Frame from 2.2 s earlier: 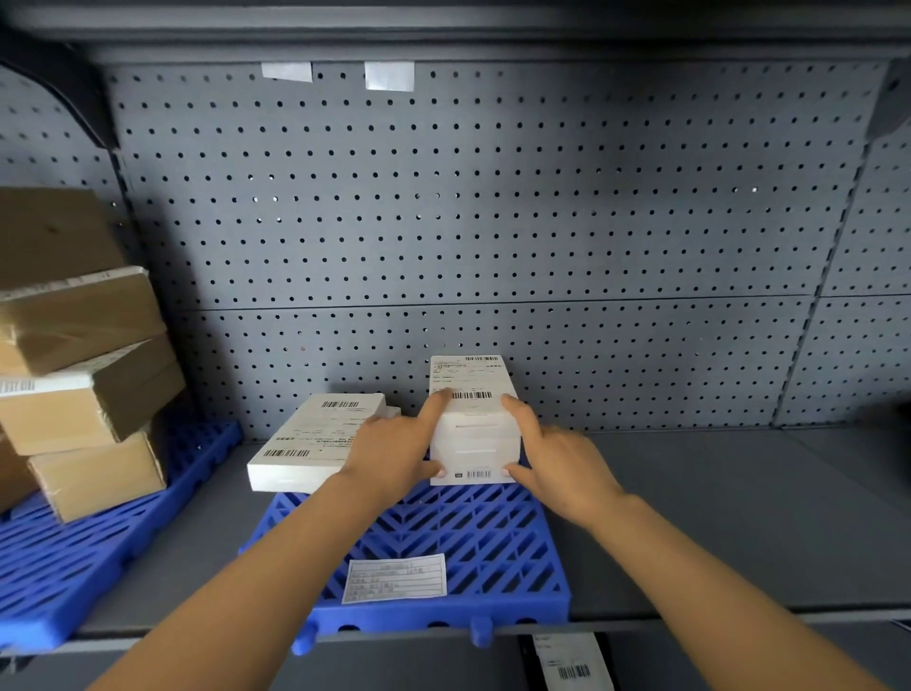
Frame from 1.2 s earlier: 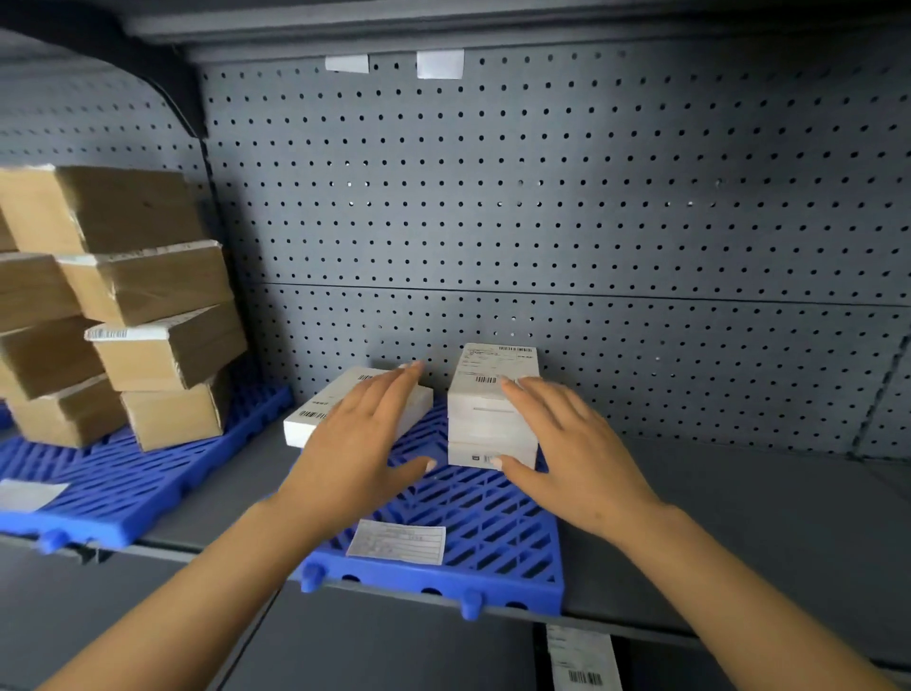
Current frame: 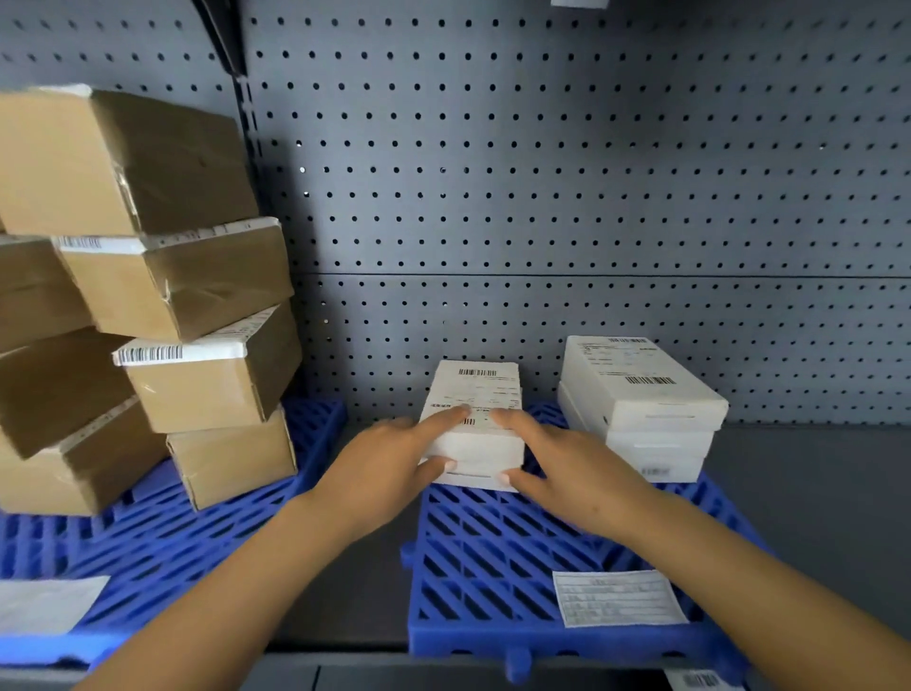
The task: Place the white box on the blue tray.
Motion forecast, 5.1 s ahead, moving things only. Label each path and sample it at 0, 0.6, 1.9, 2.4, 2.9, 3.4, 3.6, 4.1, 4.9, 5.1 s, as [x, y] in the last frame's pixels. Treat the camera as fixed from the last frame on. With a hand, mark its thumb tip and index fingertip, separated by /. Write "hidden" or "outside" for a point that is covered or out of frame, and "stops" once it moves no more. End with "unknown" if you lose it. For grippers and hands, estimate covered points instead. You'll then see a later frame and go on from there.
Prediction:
flat white box: [474, 407] [487, 402] [547, 424] [588, 412] [588, 412] [588, 412] [588, 412] [511, 412] [497, 408] [496, 406]
left hand: [452, 453]/[468, 394] [470, 443]/[488, 386] [556, 455]/[559, 354] [629, 439]/[637, 350] [613, 446]/[629, 366] [619, 445]/[627, 351] [578, 442]/[574, 357] [485, 443]/[488, 386] [500, 448]/[478, 361] [529, 481]/[498, 384]
right hand: [500, 468]/[487, 403] [516, 450]/[513, 397] [622, 457]/[607, 405] [682, 451]/[688, 368] [670, 452]/[676, 370] [672, 447]/[679, 360] [658, 444]/[655, 357] [534, 469]/[502, 403] [534, 476]/[525, 393] [590, 511]/[578, 416]

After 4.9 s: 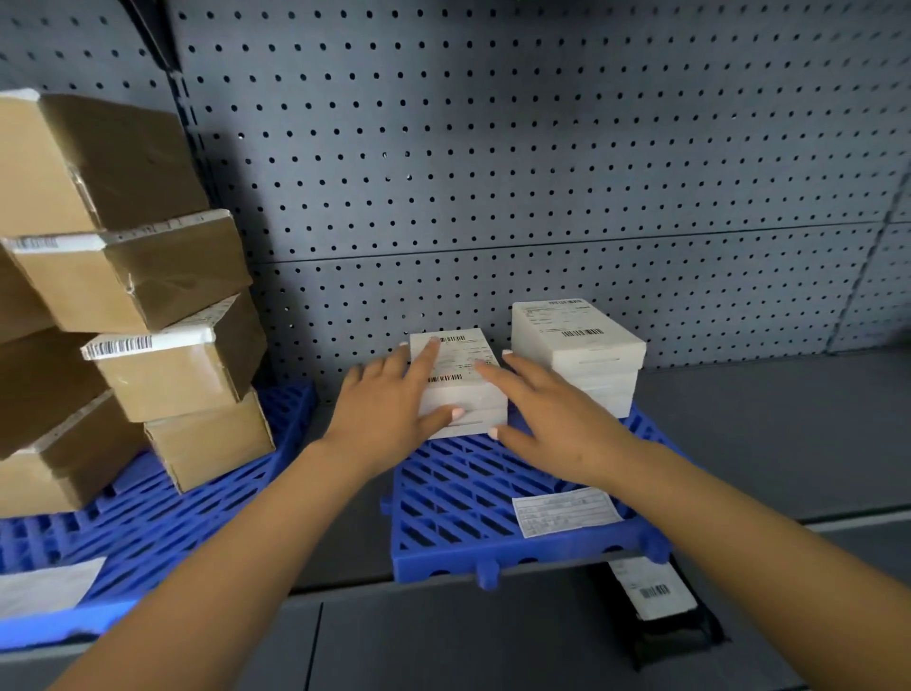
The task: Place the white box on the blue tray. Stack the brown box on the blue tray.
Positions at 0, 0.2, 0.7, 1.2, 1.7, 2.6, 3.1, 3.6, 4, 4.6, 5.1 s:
brown box with clear tape: [93, 164] [93, 164] [93, 164] [93, 164] [93, 164] [93, 164] [137, 169] [139, 169] [131, 171] [120, 169] [52, 167]
brown box with barcode label: [128, 272] [128, 272] [128, 272] [128, 272] [128, 272] [128, 272] [177, 267] [187, 266] [182, 267] [181, 268] [124, 270]
small brown box with barcode label: [174, 359] [174, 359] [174, 359] [174, 359] [174, 359] [174, 364] [204, 349] [210, 349] [199, 352] [193, 353] [148, 355]
small plain brown box: [209, 442] [209, 442] [209, 442] [209, 442] [209, 442] [191, 442] [219, 422] [222, 420] [206, 422] [194, 424] [164, 427]
left hand: [460, 404]/[434, 329] [485, 423]/[452, 346] [548, 585]/[476, 475] [343, 615]/[277, 488] [157, 478]/[84, 351] [182, 452]/[73, 347] [201, 417]/[152, 342] [215, 405]/[146, 323] [201, 408]/[139, 318] [190, 407]/[139, 325] [166, 374]/[34, 271]
right hand: [490, 423]/[477, 352] [537, 442]/[522, 364] [595, 568]/[549, 483] [422, 601]/[372, 508] [215, 484]/[201, 377] [188, 431]/[174, 316] [227, 396]/[215, 301] [237, 385]/[220, 297] [235, 379]/[214, 298] [237, 387]/[213, 297] [174, 344]/[100, 274]

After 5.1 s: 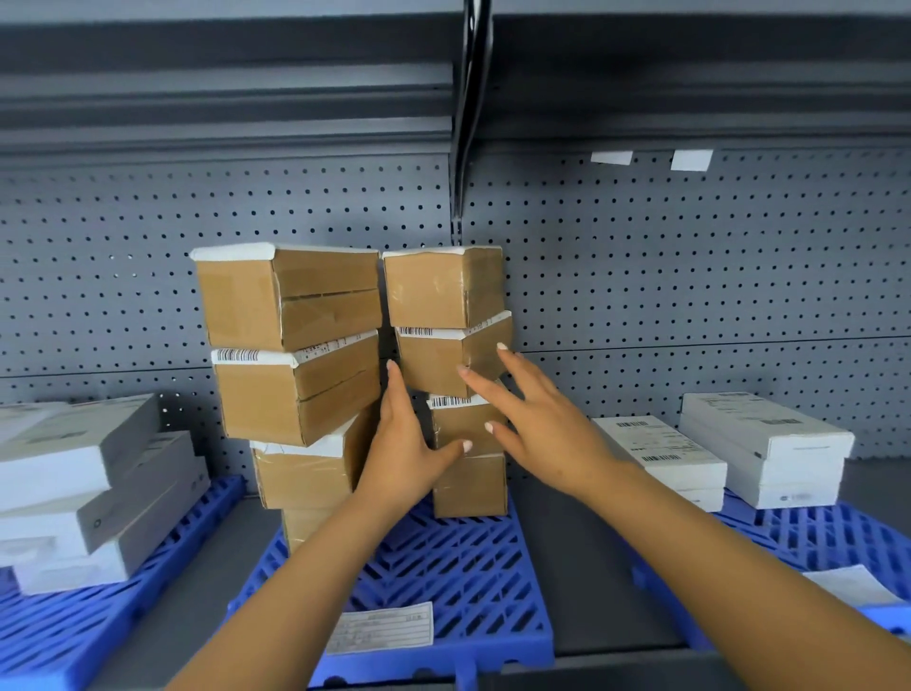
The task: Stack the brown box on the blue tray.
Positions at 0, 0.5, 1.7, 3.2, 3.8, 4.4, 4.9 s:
brown box with clear tape: [443, 288] [456, 285] [466, 286] stops
left hand: [474, 440]/[389, 357] [456, 411]/[397, 331] [463, 406]/[418, 326] [457, 422]/[442, 335] [464, 434]/[441, 337] [465, 400]/[434, 297] [454, 446]/[420, 352]
right hand: [489, 416]/[464, 361] [492, 410]/[473, 351] [504, 391]/[499, 331] [497, 421]/[500, 344] [487, 419]/[497, 342] [491, 388]/[491, 303] [497, 454]/[499, 370]

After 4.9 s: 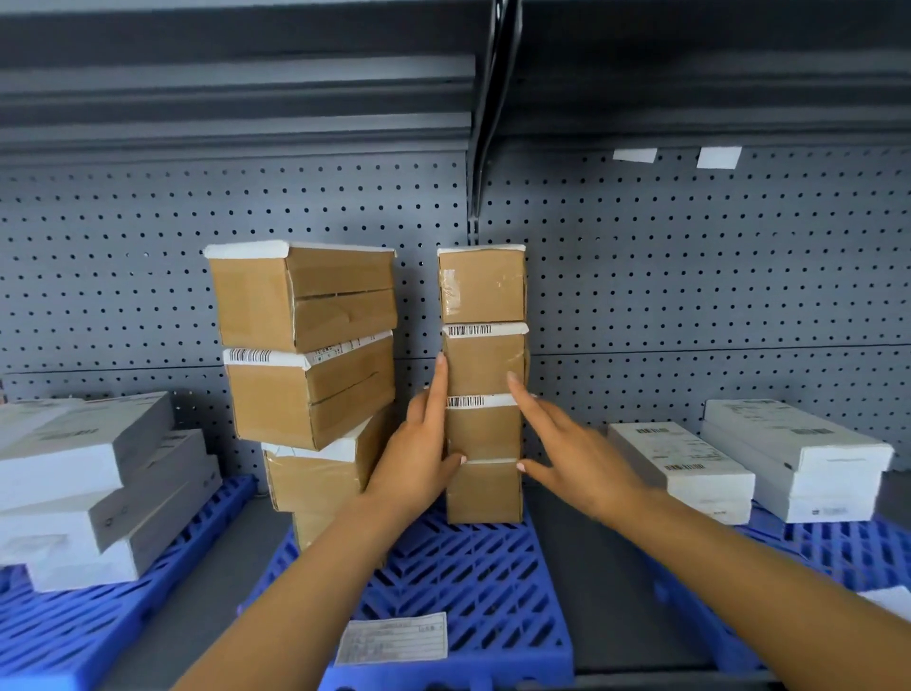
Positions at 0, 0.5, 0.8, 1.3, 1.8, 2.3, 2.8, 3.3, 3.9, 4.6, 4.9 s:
long brown box with barcode label: [309, 392] [309, 392] [309, 392] [309, 392] [309, 392] [309, 392] [309, 392] [309, 392] [309, 392] [319, 380] [326, 377]
left hand: [469, 451]/[436, 353] [478, 463]/[453, 368] [475, 466]/[454, 371] [479, 470]/[447, 373] [485, 463]/[460, 364] [491, 458]/[460, 362] [485, 458]/[457, 363] [459, 497]/[420, 389] [298, 481]/[268, 372] [304, 425]/[314, 379] [309, 453]/[322, 414]
right hand: [514, 460]/[518, 373] [509, 471]/[519, 382] [510, 475]/[523, 387] [536, 469]/[542, 377] [511, 436]/[513, 348] [518, 433]/[519, 346] [524, 432]/[518, 350] [532, 427]/[517, 332] [386, 447]/[358, 354] [330, 419]/[346, 335] [342, 453]/[377, 372]

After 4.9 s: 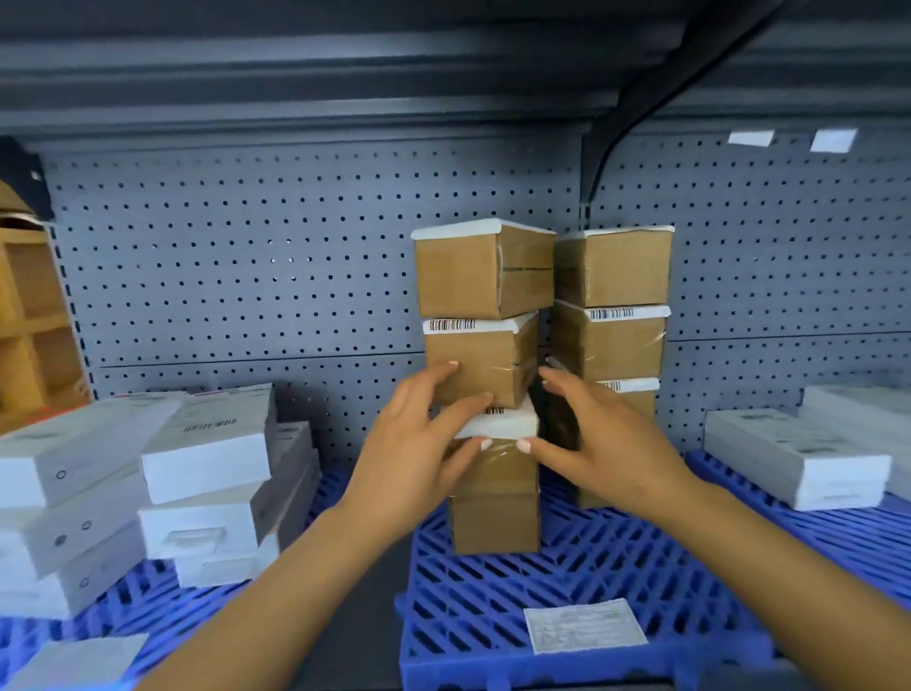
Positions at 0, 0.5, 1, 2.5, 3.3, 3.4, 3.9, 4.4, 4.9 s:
long brown box with white top: [484, 269] [484, 269] [484, 269] [484, 269] [462, 268] stops
taped brown box with white edge: [494, 452] [493, 436] [482, 428] [474, 420] stops
left hand: [486, 437]/[485, 398] [484, 481]/[483, 403] [465, 469]/[469, 392] [464, 405]/[435, 319] [467, 357]/[429, 247] [472, 359]/[438, 251] [462, 358]/[443, 268] [458, 361]/[444, 274] [458, 440]/[435, 347]
right hand: [518, 437]/[536, 356] [512, 442]/[509, 375] [502, 442]/[502, 368] [496, 374]/[501, 301] [478, 338]/[475, 270] [480, 336]/[481, 268] [483, 335]/[485, 267] [489, 347]/[488, 269] [491, 437]/[499, 347]

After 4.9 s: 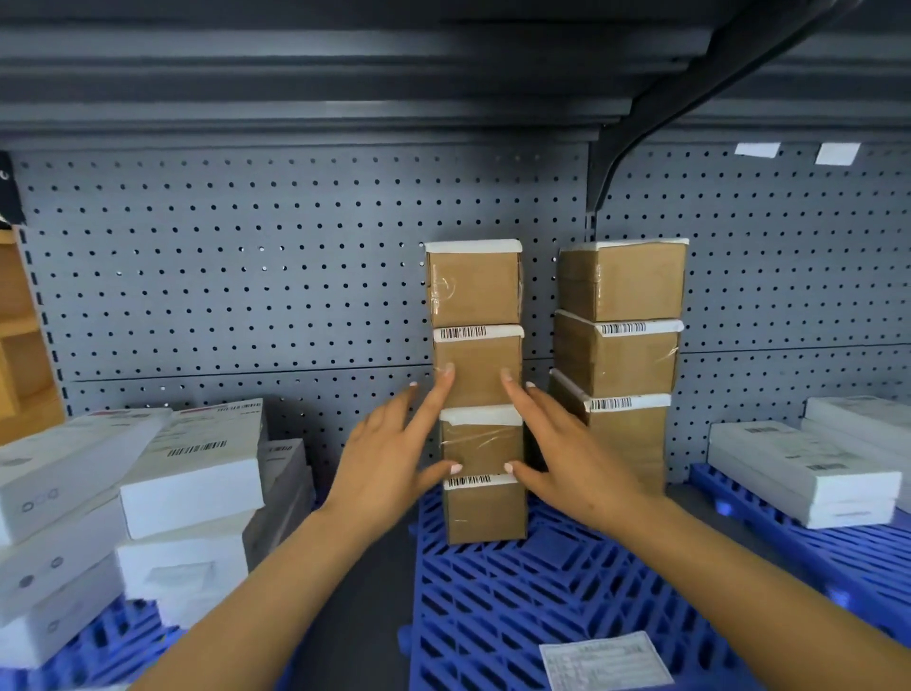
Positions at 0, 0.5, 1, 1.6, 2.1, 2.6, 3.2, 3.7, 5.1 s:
left hand: [464, 461]/[442, 363] [469, 485]/[450, 404] [470, 488]/[452, 404] [464, 489]/[454, 402] [465, 490]/[455, 403] [467, 491]/[452, 404] [471, 476]/[456, 354] [471, 443]/[457, 329] [404, 609]/[375, 489]
right hand: [500, 458]/[511, 364] [499, 487]/[513, 396] [503, 484]/[515, 398] [502, 484]/[516, 398] [507, 483]/[517, 397] [511, 484]/[518, 396] [507, 449]/[509, 353] [502, 414]/[507, 328] [485, 583]/[470, 475]

